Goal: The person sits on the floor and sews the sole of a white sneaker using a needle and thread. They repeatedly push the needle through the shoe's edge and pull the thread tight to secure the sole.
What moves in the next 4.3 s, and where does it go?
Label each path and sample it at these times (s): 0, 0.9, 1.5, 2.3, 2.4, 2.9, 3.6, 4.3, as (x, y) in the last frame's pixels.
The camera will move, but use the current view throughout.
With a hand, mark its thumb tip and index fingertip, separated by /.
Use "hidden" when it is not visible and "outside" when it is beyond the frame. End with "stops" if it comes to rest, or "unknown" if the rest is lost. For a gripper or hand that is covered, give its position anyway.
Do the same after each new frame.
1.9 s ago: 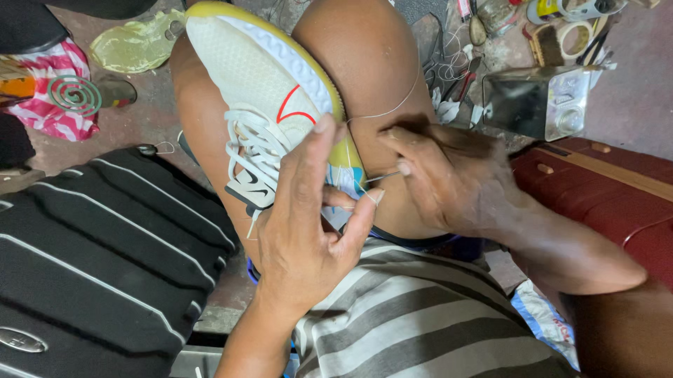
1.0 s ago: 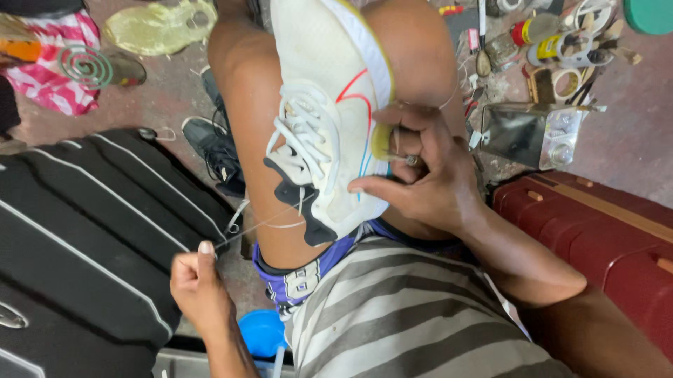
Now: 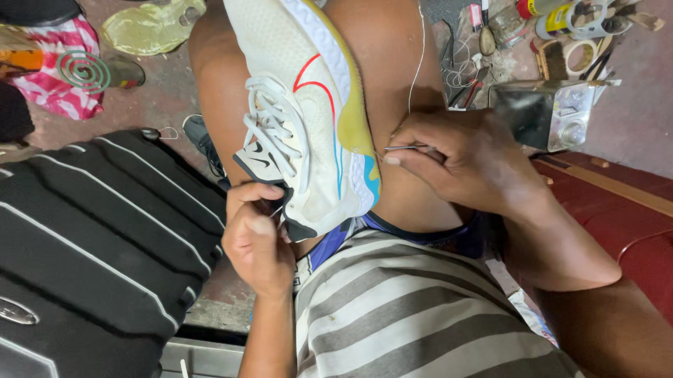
white sneaker with yellow sole: (307, 118) (307, 113) (318, 108) (355, 175) (372, 184) (394, 194) (420, 160) (424, 139)
brass-handled stitching awl: (416, 147) (451, 144) (357, 202) (571, 119) (607, 136) hidden hidden hidden
white sewing thread: (412, 94) (386, 156) (366, 179) (463, 164) (483, 174) (290, 235) (353, 143) (270, 149)
left hand: (270, 208)/(269, 236) (296, 199)/(294, 191) (311, 209)/(299, 231) (346, 216)/(356, 175) (348, 231)/(359, 189) (327, 224)/(353, 212) (303, 144)/(310, 142) (414, 102)/(412, 74)
right hand: (392, 160)/(398, 145) (421, 156)/(427, 158) (317, 176)/(330, 173) (584, 124)/(565, 134) (621, 134)/(595, 135) (451, 266)/(430, 163) (452, 149)/(414, 144) (445, 129)/(413, 119)

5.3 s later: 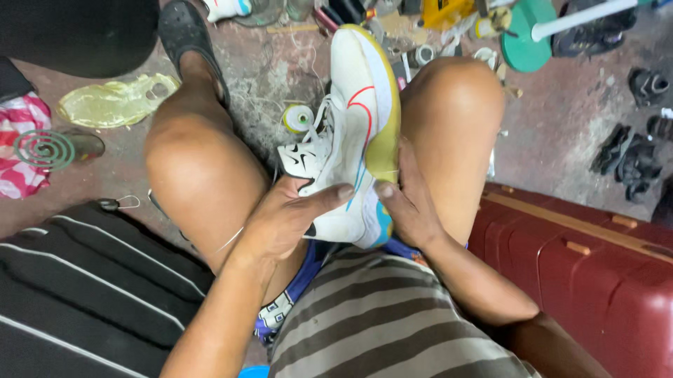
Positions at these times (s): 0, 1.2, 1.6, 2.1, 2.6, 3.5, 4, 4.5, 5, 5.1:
white sneaker with yellow sole: (352, 142) (352, 180) (349, 180) (341, 177) (329, 175) (352, 177) (352, 177) (339, 177) (350, 206) (353, 208)
brass-handled stitching awl: hidden (412, 206) (409, 207) (398, 202) (407, 195) (422, 183) (421, 182) (404, 191) stops
white sewing thread: (231, 238) (231, 238) (231, 238) (231, 238) (231, 238) (259, 212) (267, 243) (253, 262) (357, 278) (355, 278)
left hand: (347, 192)/(353, 165) (345, 226)/(338, 199) (346, 227)/(338, 200) (362, 222)/(351, 199) (357, 228)/(353, 208) (311, 235)/(310, 225) (274, 321)/(266, 299) (354, 258)/(373, 232) (363, 214)/(368, 195) (335, 235)/(342, 218)
right hand: (381, 185)/(382, 134) (420, 213)/(409, 196) (418, 213)/(403, 194) (412, 214)/(393, 193) (372, 205)/(370, 198) (405, 185)/(405, 180) (404, 184)/(402, 179) (390, 195)/(385, 186) stops

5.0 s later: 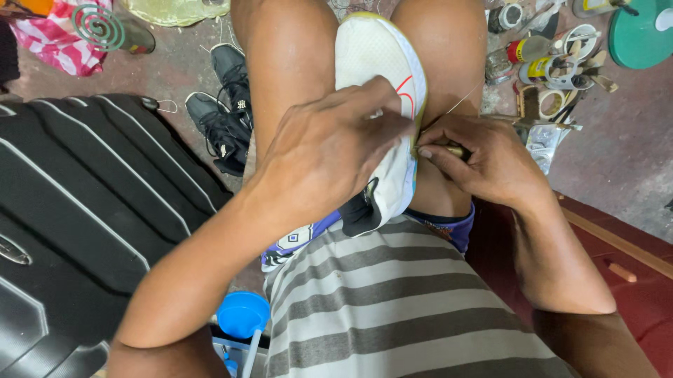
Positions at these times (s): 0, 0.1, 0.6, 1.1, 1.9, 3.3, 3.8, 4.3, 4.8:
white sneaker with yellow sole: (385, 121) (388, 118) (374, 120) (377, 133) (389, 154) (378, 143) (383, 142) (361, 131) (360, 131)
brass-handled stitching awl: (446, 151) (446, 150) (438, 156) (447, 167) (434, 186) (414, 177) (403, 178) (408, 174) (411, 170)
white sewing thread: (370, 200) (368, 198) (289, 162) (336, 219) (302, 183) (295, 181) (313, 179) (291, 179) (417, 174)
left hand: (397, 133)/(408, 111) (360, 145)/(373, 125) (342, 190)/(338, 184) (285, 246)/(299, 250) (370, 198)/(384, 185) (357, 195)/(371, 195) (352, 202)/(374, 191) (341, 190)/(352, 182) (344, 191)/(348, 194)
right hand: (426, 153)/(426, 141) (426, 153)/(426, 142) (424, 161)/(419, 147) (431, 171)/(426, 157) (449, 192)/(433, 181) (431, 185)/(409, 175) (410, 189)/(412, 177) (412, 200)/(399, 173) (398, 172)/(431, 167)

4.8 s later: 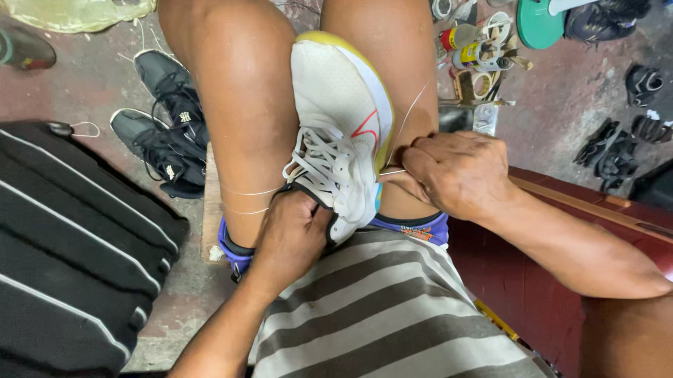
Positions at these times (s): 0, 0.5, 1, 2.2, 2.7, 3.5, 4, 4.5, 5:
white sneaker with yellow sole: (339, 139) (341, 142) (344, 137) (340, 133) (340, 133) (341, 119) (344, 121) (339, 120) (345, 142)
brass-handled stitching awl: (397, 171) (394, 173) (389, 175) (421, 163) (461, 175) (423, 201) (422, 190) (421, 179) (420, 168)
white sewing thread: (391, 171) (405, 125) (412, 108) (401, 166) (423, 137) (407, 193) (428, 187) (409, 185) (406, 167)
left hand: (331, 203)/(334, 205) (331, 210)/(343, 208) (329, 207)/(333, 210) (346, 223)/(341, 210) (389, 175)/(397, 157) (416, 201)/(437, 114) (422, 197)/(416, 113) (419, 190)/(418, 122) (298, 222)/(282, 226)
right hand: (384, 175)/(417, 166) (412, 201)/(393, 179) (424, 197)/(402, 174) (423, 172)/(444, 162) (412, 207)/(418, 155) (398, 189)/(398, 179) (462, 131)/(442, 129) (413, 183)/(419, 136) (377, 223)/(402, 127)

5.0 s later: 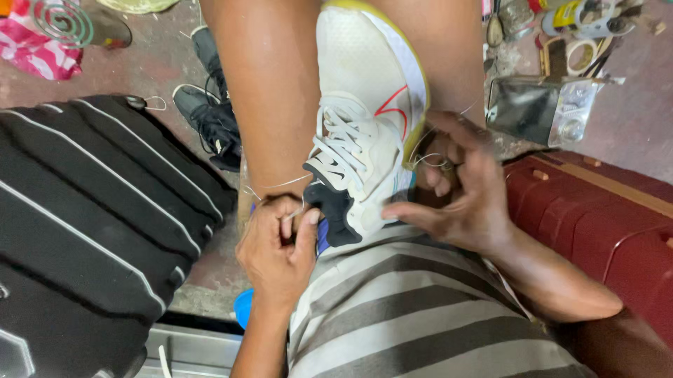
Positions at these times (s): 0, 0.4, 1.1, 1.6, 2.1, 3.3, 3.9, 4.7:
white sneaker with yellow sole: (368, 126) (371, 124) (361, 119) (349, 128) (348, 122) (351, 126) (351, 127) (364, 117)
brass-handled stitching awl: (440, 163) (432, 165) (424, 159) (437, 159) (484, 148) (473, 136) (419, 168) hidden
white sewing thread: (425, 160) (289, 215) (410, 155) (409, 152) (422, 160) (438, 135) (449, 116) (449, 116)
left hand: (309, 207)/(292, 210) (218, 236)/(216, 273) (343, 201)/(336, 198) (325, 192)/(310, 213) (324, 202)/(323, 187) (358, 175)/(354, 147) (352, 172)/(347, 145) (381, 167)/(375, 151)
right hand: (387, 216)/(423, 115) (376, 196)/(419, 111) (369, 189)/(412, 101) (394, 197)/(420, 99) (456, 158)/(462, 160) (474, 154)/(469, 150) (433, 175)/(422, 155) (444, 177)/(427, 150)

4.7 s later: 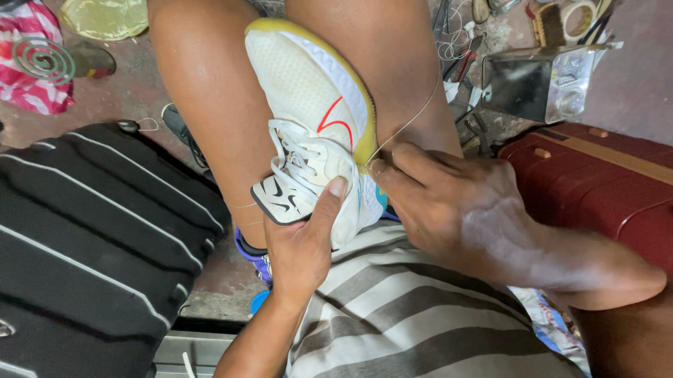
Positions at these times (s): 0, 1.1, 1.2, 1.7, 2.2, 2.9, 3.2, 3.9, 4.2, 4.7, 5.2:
white sneaker with yellow sole: (318, 134) (334, 145) (334, 145) (315, 143) (324, 139) (322, 139) (320, 139) (317, 142) (318, 131) stops
brass-handled stitching awl: hidden (419, 174) (420, 176) (371, 175) (375, 174) (380, 172) (382, 171) (434, 152) (424, 166) (425, 179) (426, 192)
white sewing thread: (408, 122) (311, 225) (305, 238) (249, 200) (245, 202) (248, 200) (388, 153) (392, 162) (386, 169) (380, 165) (400, 202)
left hand: (339, 185)/(333, 168) (289, 252)/(273, 239) (279, 262)/(272, 261) (316, 213)/(324, 222) (321, 213)/(331, 211) (325, 211)/(337, 188) (324, 212)/(339, 188) (299, 239)/(289, 222) (391, 207)/(378, 187) (360, 190)/(355, 179) (394, 205)/(376, 121)
right hand: (399, 191)/(376, 166) (397, 174)/(393, 159) (392, 174)/(393, 159) (376, 184)/(375, 171) (403, 166)/(376, 174) (394, 186)/(381, 167) (378, 186)/(413, 166) (426, 153)/(466, 142) (417, 170)/(450, 155) (388, 173)/(406, 146) (396, 209)/(397, 194)

